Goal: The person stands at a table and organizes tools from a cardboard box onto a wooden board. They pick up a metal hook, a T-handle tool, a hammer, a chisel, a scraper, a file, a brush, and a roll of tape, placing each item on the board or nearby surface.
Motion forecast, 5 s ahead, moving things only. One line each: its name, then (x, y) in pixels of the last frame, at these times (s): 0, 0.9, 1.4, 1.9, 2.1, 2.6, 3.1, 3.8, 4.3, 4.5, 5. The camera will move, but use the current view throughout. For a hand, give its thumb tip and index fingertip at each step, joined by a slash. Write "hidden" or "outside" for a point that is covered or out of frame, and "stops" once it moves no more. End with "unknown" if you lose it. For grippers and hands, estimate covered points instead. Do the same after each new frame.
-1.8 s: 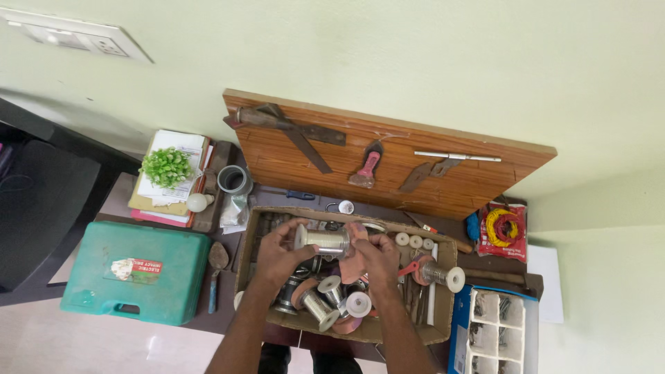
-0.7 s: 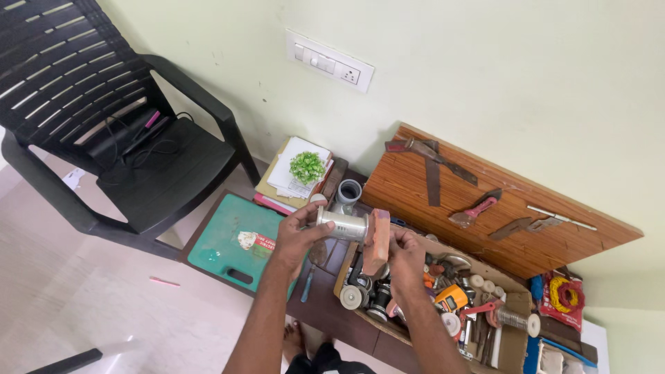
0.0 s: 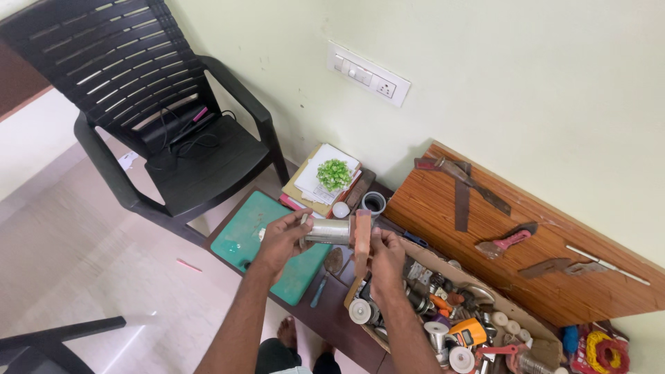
steel leg with arch-shaped pink wooden block: (341, 234) (252, 207) (259, 202) (263, 196) (264, 194) (268, 192) (271, 193) (269, 194) (265, 201) stops
left hand: (310, 221)/(312, 213) (241, 183)/(239, 188) (244, 182)/(254, 192) (256, 187)/(260, 182) (259, 188)/(260, 182) (260, 192)/(260, 182) (263, 190)/(264, 181) (262, 187)/(263, 177) (258, 175)/(263, 163) (261, 167)/(266, 154) (271, 158)/(278, 144)
right hand: (378, 229)/(369, 234) (261, 197)/(272, 194) (266, 194)/(279, 190) (261, 194)/(281, 189) (262, 193)/(281, 189) (269, 193)/(281, 185) (273, 197)/(287, 186) (275, 194)/(290, 186) (287, 189)/(299, 182) (292, 187)/(305, 179) (307, 186)/(322, 178)

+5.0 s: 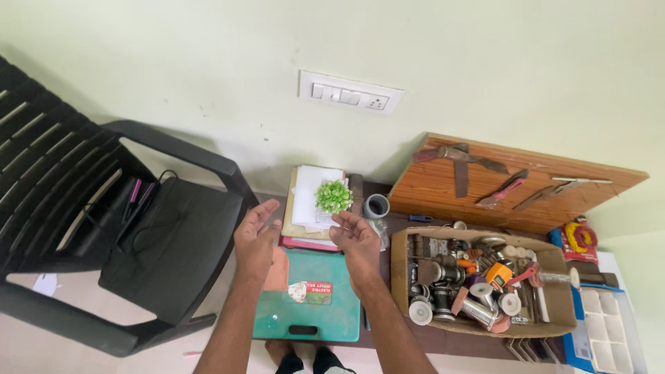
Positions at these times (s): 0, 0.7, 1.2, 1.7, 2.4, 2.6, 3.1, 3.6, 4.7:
left hand: (278, 224)/(275, 204) (328, 221)/(328, 197) (415, 263)/(410, 238) (455, 291)/(450, 264) (465, 351)/(457, 316) outside/(458, 348) outside outside outside
right hand: (334, 233)/(340, 215) (394, 255)/(400, 233) (485, 294)/(483, 274) (515, 322)/(510, 302) outside/(533, 363) outside outside outside outside

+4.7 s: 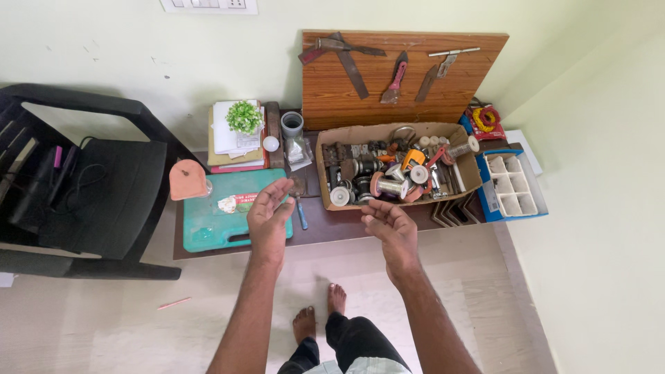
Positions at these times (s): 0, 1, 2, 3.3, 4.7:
left hand: (291, 203)/(285, 183) (388, 215)/(374, 195) (395, 158)/(385, 141) (437, 121)/(427, 110) (449, 124)/(443, 116)
right hand: (370, 219)/(371, 203) (449, 225)/(443, 207) (453, 170)/(448, 157) (489, 123)/(483, 120) (489, 136)/(487, 134)

